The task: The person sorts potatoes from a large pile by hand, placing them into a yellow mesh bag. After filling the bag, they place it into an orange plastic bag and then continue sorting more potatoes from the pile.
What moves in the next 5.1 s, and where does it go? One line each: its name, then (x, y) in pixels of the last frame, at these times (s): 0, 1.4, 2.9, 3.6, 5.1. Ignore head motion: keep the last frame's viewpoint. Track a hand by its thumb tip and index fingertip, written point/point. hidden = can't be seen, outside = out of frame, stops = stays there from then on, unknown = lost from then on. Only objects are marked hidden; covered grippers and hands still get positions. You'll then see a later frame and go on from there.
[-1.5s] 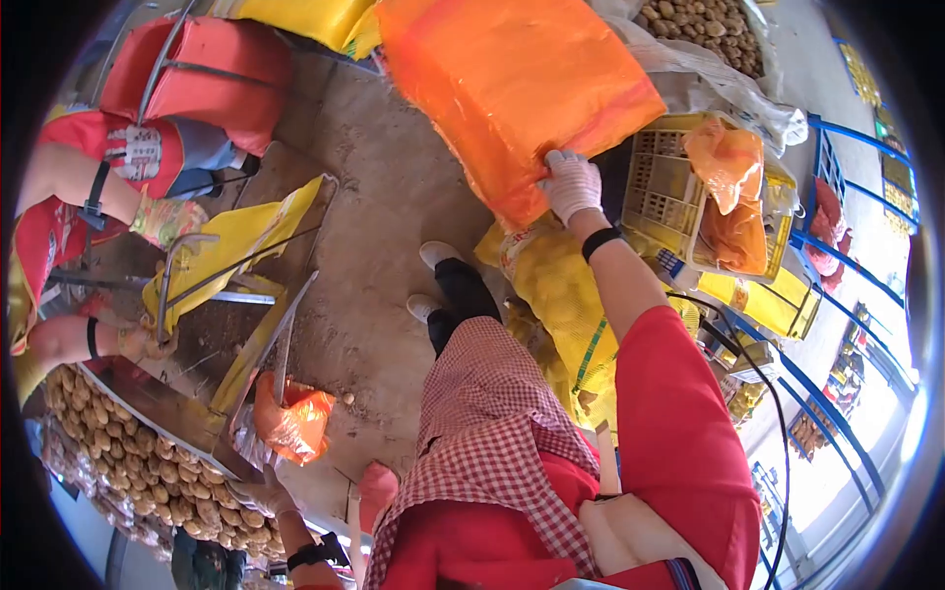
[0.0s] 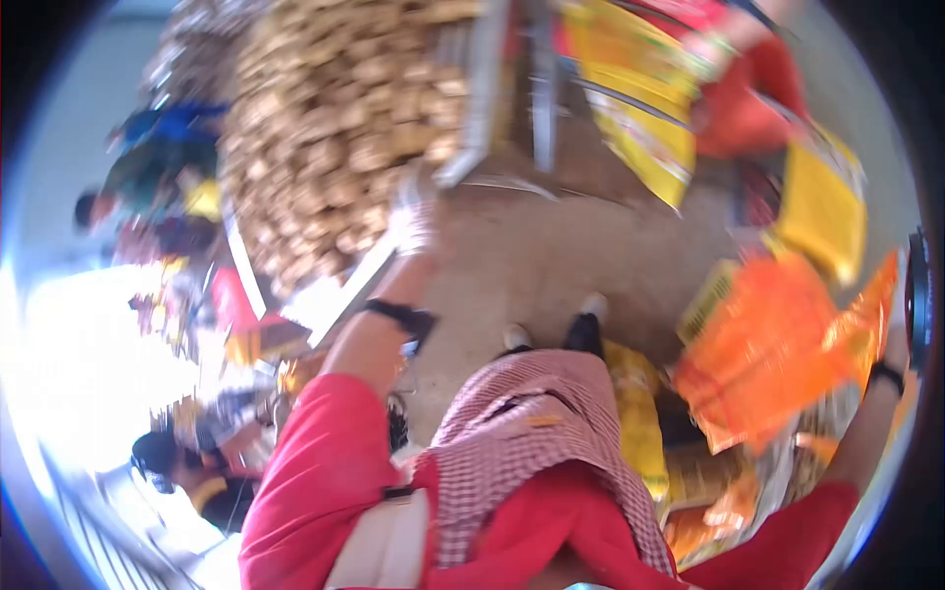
orange plastic bag: (865, 317) (345, 413) (266, 410) (262, 419) (292, 373)
left hand: (457, 224)/(432, 174) (342, 407)/(359, 402) (270, 429)/(269, 428) (247, 408)/(248, 405) (274, 353)/(274, 347)
right hand: (898, 255)/(903, 261) (346, 400)/(351, 396) (257, 369)/(260, 367) (264, 402)/(264, 397) (322, 367)/(327, 358)

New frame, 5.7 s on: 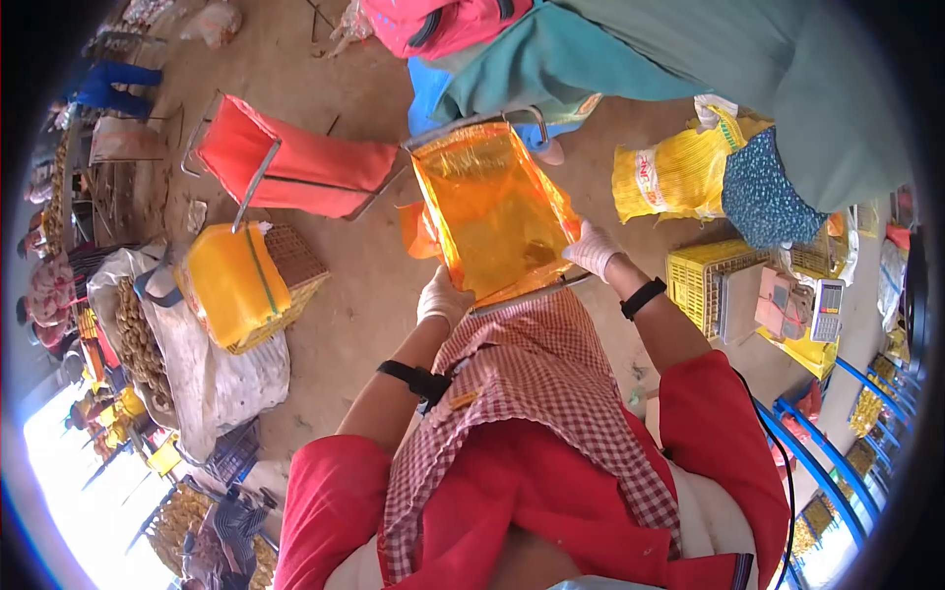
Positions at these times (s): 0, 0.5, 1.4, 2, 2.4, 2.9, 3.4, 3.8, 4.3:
orange plastic bag: (490, 214) (486, 213) (497, 211) (475, 207) (471, 215) (482, 196) (524, 86) (558, 48) (554, 29)
metal bag stand: (499, 221) (491, 214) (536, 235) (519, 213) (503, 201) (492, 186) (531, 79) (570, 45) (526, 42)
left hand: (469, 289)/(456, 273) (462, 291)/(467, 286) (512, 321)/(503, 305) (501, 295)/(496, 292) (512, 301)/(502, 300) (507, 305)/(493, 311) (445, 141)/(440, 144) (456, 45)/(448, 45) outside
right hand: (570, 244)/(575, 222) (555, 259)/(561, 255) (649, 284)/(652, 279) (718, 239)/(717, 233) (653, 123)/(646, 120) (470, 139)/(470, 134) (588, 70)/(587, 73) (627, 67)/(624, 71) (667, 1)/outside

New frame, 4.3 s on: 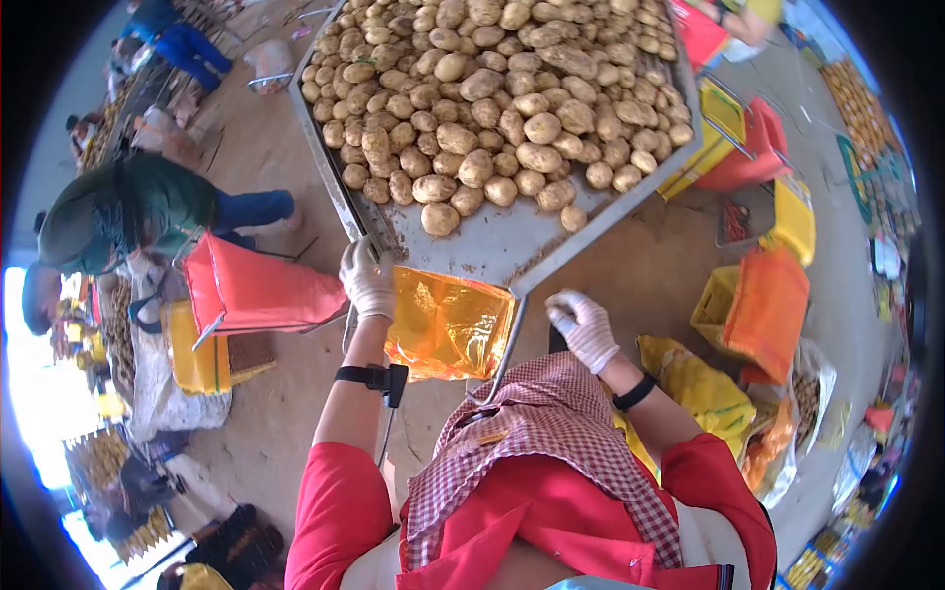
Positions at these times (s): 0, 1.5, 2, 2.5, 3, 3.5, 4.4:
large muddy potato: hidden (472, 166) (455, 162) (515, 164) (493, 176) (482, 154) (486, 170)
oval pale potato: hidden (530, 149) (522, 155) (512, 122) (466, 144) (448, 128) (454, 145)
smooth pale potato: hidden (448, 61) (448, 61) (448, 61) (444, 61) (477, 79) (488, 133)
left hand: (383, 256)/(363, 238) (478, 175)/(454, 157) (431, 166)/(460, 159) (477, 117)/(503, 125) (431, 148)/(475, 134) (414, 135)/(459, 107) (418, 147)/(464, 125)
right hand: (549, 311)/(551, 302) (544, 144)/(529, 134) (539, 165)/(525, 138) (528, 106)/(507, 124) (448, 68)/(441, 54) (486, 61)/(481, 94) (455, 28)/(439, 15)

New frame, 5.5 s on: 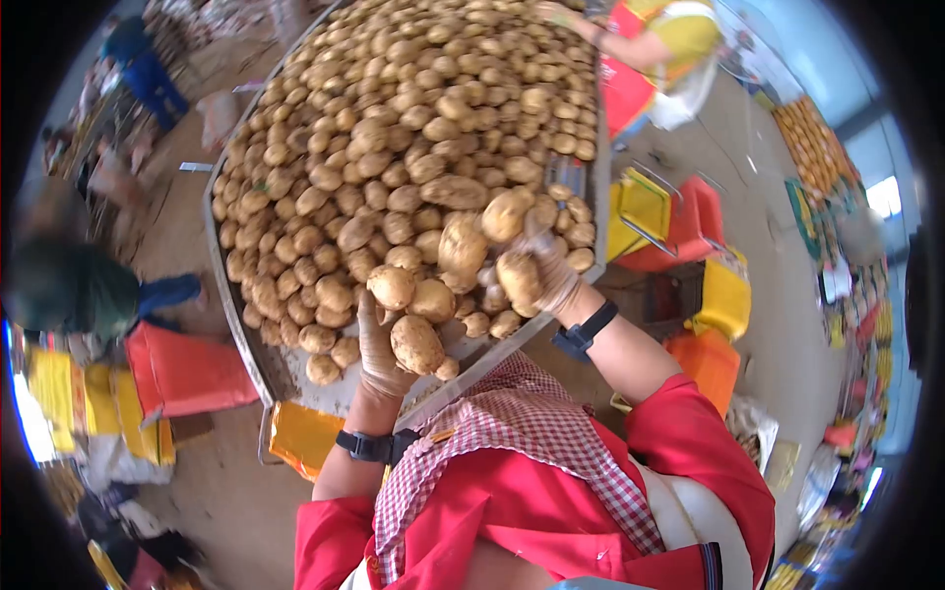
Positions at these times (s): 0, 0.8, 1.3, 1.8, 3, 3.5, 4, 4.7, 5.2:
large muddy potato: (418, 345) (667, 213) hidden hidden hidden hidden hidden hidden hidden
oval pale potato: (391, 286) (668, 186) hidden hidden hidden hidden hidden hidden hidden
handful of three potatoes: (495, 248) (683, 210) hidden hidden hidden hidden hidden hidden hidden
pair of oval potatoes: hidden hidden (540, 105) (521, 204) (434, 138) (435, 125) (558, 180) hidden hidden
pair of round potatoes: hidden hidden hidden (455, 110) (410, 58) (499, 72) (603, 147) (638, 198) hidden
left hand: (360, 288)/(416, 275) (663, 178)/(668, 197) (548, 111)/(543, 99) (526, 190)/(519, 189) (414, 155)/(393, 137) (453, 132)/(429, 118) (538, 145)/(569, 167) (570, 127)/(555, 105) (492, 165)/(492, 152)
right hand: (533, 211)/(474, 235) (687, 197)/(669, 200) (609, 143)/(608, 128) (473, 131)/(466, 100) (410, 70)/(414, 42) (515, 42)/(478, 70) (626, 136)/(587, 146) (657, 188)/(657, 185) (496, 112)/(490, 92)

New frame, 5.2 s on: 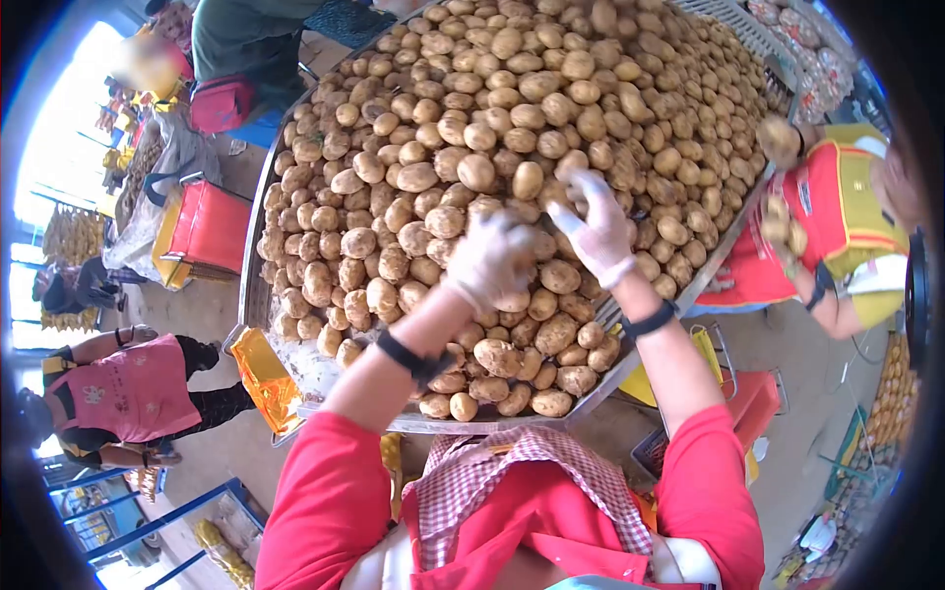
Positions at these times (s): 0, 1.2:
left hand: (517, 264)/(528, 249) (416, 193)/(408, 171)
right hand: (554, 206)/(565, 175) (430, 159)/(430, 143)

